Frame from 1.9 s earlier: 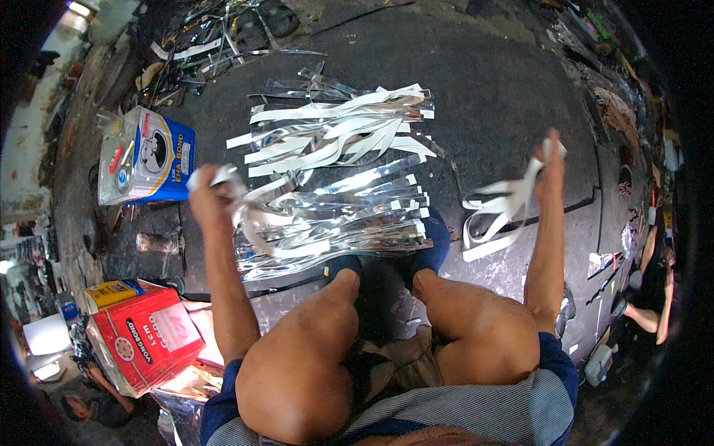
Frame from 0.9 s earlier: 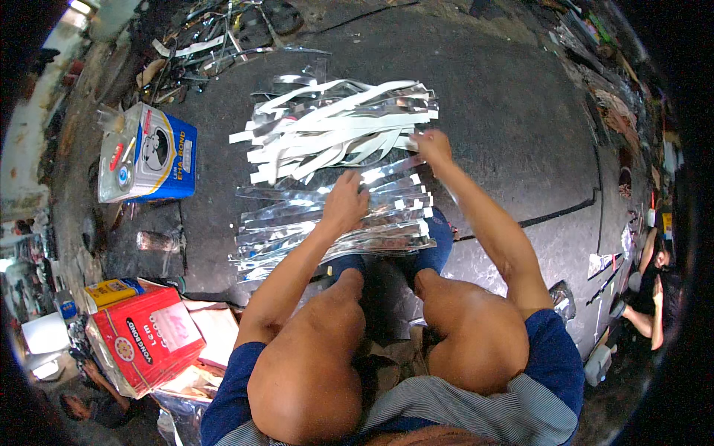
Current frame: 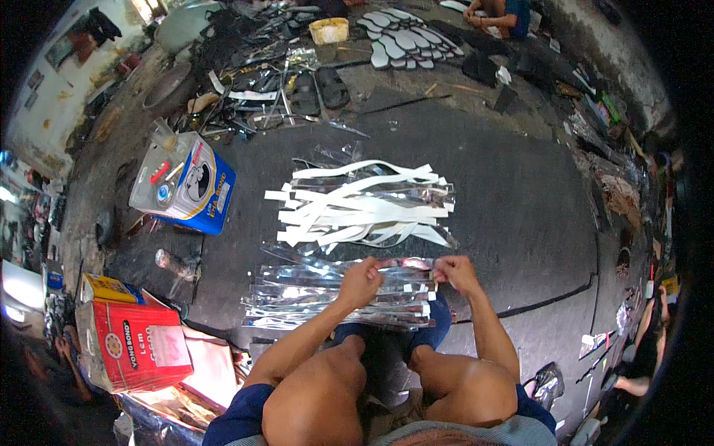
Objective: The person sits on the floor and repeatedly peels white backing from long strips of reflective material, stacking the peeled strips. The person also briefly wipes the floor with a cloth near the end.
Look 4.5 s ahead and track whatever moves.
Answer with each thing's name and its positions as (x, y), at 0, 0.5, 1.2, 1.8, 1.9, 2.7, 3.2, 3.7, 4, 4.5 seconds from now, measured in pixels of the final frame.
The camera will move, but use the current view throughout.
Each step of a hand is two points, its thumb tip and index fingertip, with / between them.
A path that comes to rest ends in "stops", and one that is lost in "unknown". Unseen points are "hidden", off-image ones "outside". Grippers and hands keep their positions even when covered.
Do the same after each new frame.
bunch of white and silver strips: (396, 264) (397, 280) (386, 263) (392, 274) (399, 276) (402, 283) (368, 275) (412, 269) (414, 273) (405, 281)
left hand: (380, 277)/(376, 273) (397, 282)/(392, 288) (305, 254)/(294, 247) (385, 290)/(383, 288) (393, 285)/(392, 283) (408, 283)/(399, 290) (173, 248)/(180, 246) (418, 285)/(399, 279) (428, 285)/(409, 285) (409, 270)/(412, 280)
right hand: (435, 265)/(432, 268) (414, 271)/(406, 274) (445, 272)/(448, 266) (427, 277)/(433, 275) (423, 274)/(425, 275) (413, 273)/(412, 284) (545, 264)/(540, 271) (431, 259)/(428, 266) (427, 261)/(424, 271) (417, 265)/(424, 269)

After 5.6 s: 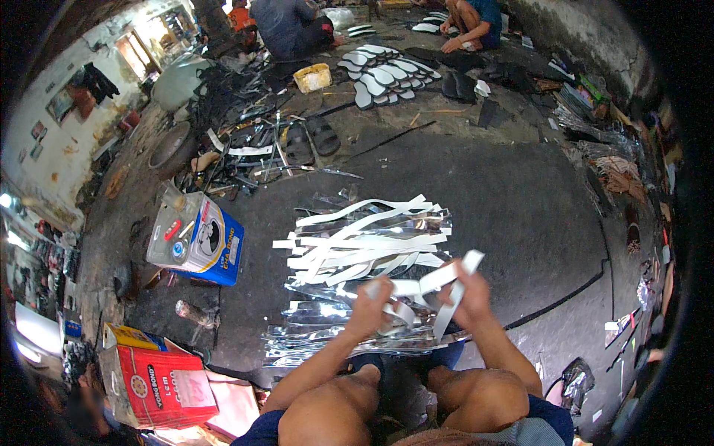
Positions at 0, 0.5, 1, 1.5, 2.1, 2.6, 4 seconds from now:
bunch of white and silver strips: (415, 288) (395, 272) (340, 308) (377, 237) (371, 184) (368, 230) hidden
bunch of white and silver strips: hidden hidden hidden hidden hidden (393, 315) (424, 300)
left hand: (386, 282)/(386, 284) (229, 269)/(236, 264) (224, 296)/(229, 298) (358, 213)/(369, 216) (395, 285)/(393, 270) (379, 315)/(376, 307) (408, 302)/(398, 303)
right hand: (466, 262)/(457, 267) (577, 255)/(568, 254) (566, 269)/(563, 271) (386, 267)/(384, 216) (412, 158)/(408, 167) (432, 323)/(436, 308) (451, 295)/(450, 298)

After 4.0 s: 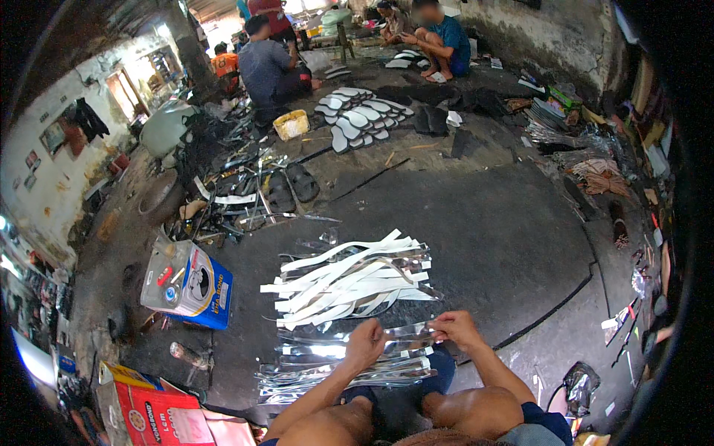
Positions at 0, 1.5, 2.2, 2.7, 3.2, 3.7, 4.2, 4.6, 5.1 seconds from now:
bunch of white and silver strips: (404, 332) (401, 352) (406, 344) (401, 344) (239, 373) (372, 350) (376, 340) (399, 330) (410, 331)
left hand: (388, 335)/(379, 337) (385, 356)/(378, 354) (395, 352)/(390, 352) (386, 341)/(385, 346) (194, 342)/(205, 337) (374, 349)/(363, 344) (372, 351)/(367, 354) (398, 337)/(395, 339) (404, 336)/(398, 343)
right hand: (430, 325)/(429, 327) (425, 346)/(429, 341) (434, 336)/(435, 338) (412, 330)/(410, 339) (543, 282)/(535, 286) (426, 349)/(428, 340) (437, 325)/(444, 325) (430, 321)/(433, 321) (425, 327)/(429, 330)

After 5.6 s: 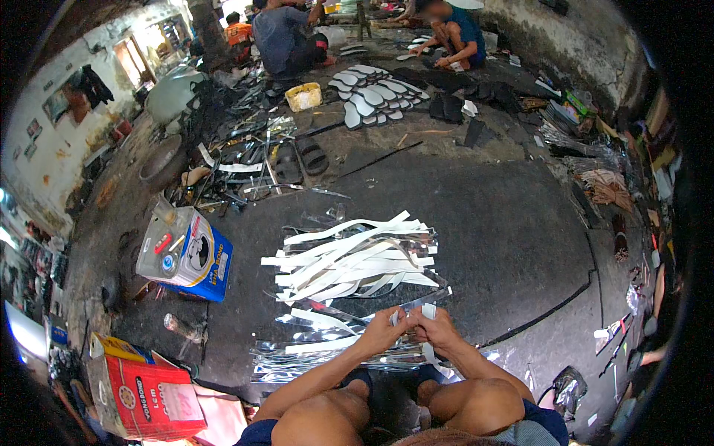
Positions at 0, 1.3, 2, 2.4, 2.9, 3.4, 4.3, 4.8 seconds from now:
bunch of white and silver strips: (413, 316) (382, 327) (411, 328) (412, 324) (398, 309) (409, 323) (336, 313) (389, 323)
left hand: (412, 319)/(405, 325) (366, 325)/(359, 328) (409, 327)/(398, 323) (411, 324)/(396, 327) (362, 306)/(360, 317) (400, 317)/(400, 325) (347, 308)/(336, 307) (374, 328)/(367, 328)
right hand: (415, 311)/(414, 320) (434, 333)/(435, 327) (421, 323)/(422, 329) (419, 322)/(419, 327) (458, 301)/(458, 303) (416, 311)/(414, 317) (428, 332)/(427, 321) (442, 324)/(449, 321)

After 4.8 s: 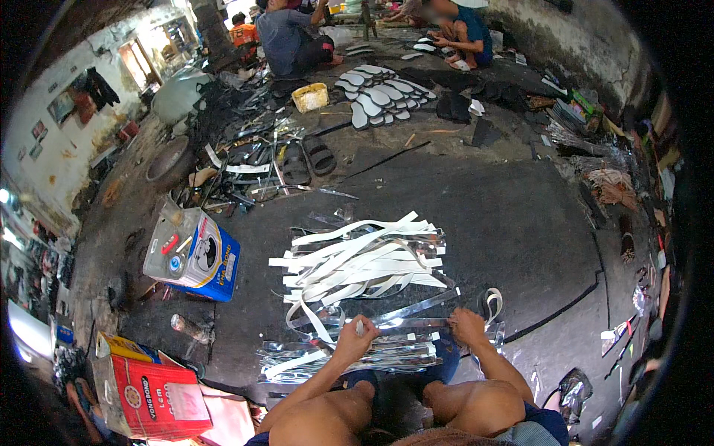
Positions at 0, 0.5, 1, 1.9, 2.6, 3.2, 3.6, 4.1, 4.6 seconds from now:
bunch of white and silver strips: (396, 324) (420, 330) (422, 322) (319, 310) (411, 335) (412, 331) (309, 318) (409, 304) (427, 309)
left hand: (381, 330)/(375, 329) (409, 331)/(404, 332) (421, 319)/(414, 328) (317, 298)/(307, 299) (397, 336)/(385, 341) (405, 330)/(401, 338) (274, 288)/(281, 292) (398, 306)/(396, 316) (399, 323)/(394, 333)
right hand: (449, 325)/(457, 322) (435, 326)/(437, 328) (425, 316)/(423, 321) (435, 332)/(437, 317) (428, 328)/(430, 329) (419, 321)/(417, 326) (513, 281)/(514, 286) (418, 300)/(412, 294) (470, 269)/(456, 277)

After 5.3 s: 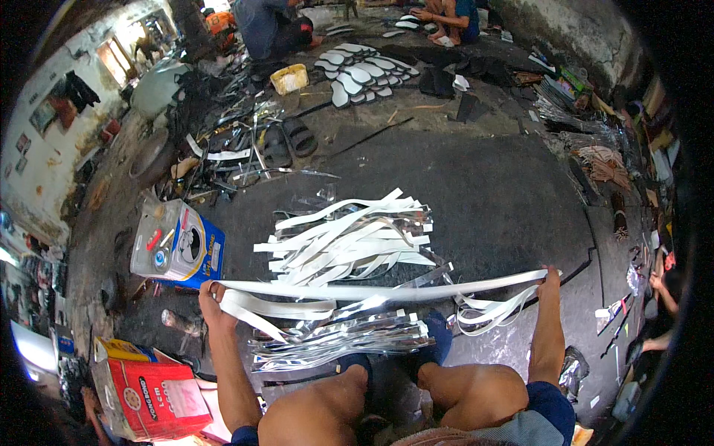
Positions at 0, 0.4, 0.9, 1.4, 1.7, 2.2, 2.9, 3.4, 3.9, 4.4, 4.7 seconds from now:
bunch of white and silver strips: (379, 293) (267, 302) (301, 185) (319, 194) (351, 239) stops
long reflective silver strip: (374, 302) (374, 302) (374, 302) (374, 302) (376, 307) (363, 310) (363, 310) (363, 310) (363, 310) (355, 308) (357, 311)
white-backed reflective strip: hidden hidden hidden hidden hidden (392, 318) (404, 304) (238, 335) (399, 329) (479, 331) (451, 335)
left hand: (211, 279)/(210, 293) (210, 270)/(215, 274) (272, 157)/(284, 148) (383, 294)/(372, 272) (374, 326)/(371, 316) (379, 321)/(377, 311) (389, 304)/(393, 312) (192, 305)/(195, 303) (387, 337)/(379, 330) (399, 324)/(396, 309) (402, 324)/(396, 309)
right hand: (553, 267)/(547, 266) (572, 238)/(565, 242) (294, 227)/(303, 185) (360, 150)/(361, 150) (410, 298)/(413, 284) (415, 310)/(412, 305) (422, 293)/(415, 296) (562, 264)/(554, 269) (414, 332)/(420, 324) (418, 308)/(425, 307) (417, 305)/(422, 307)

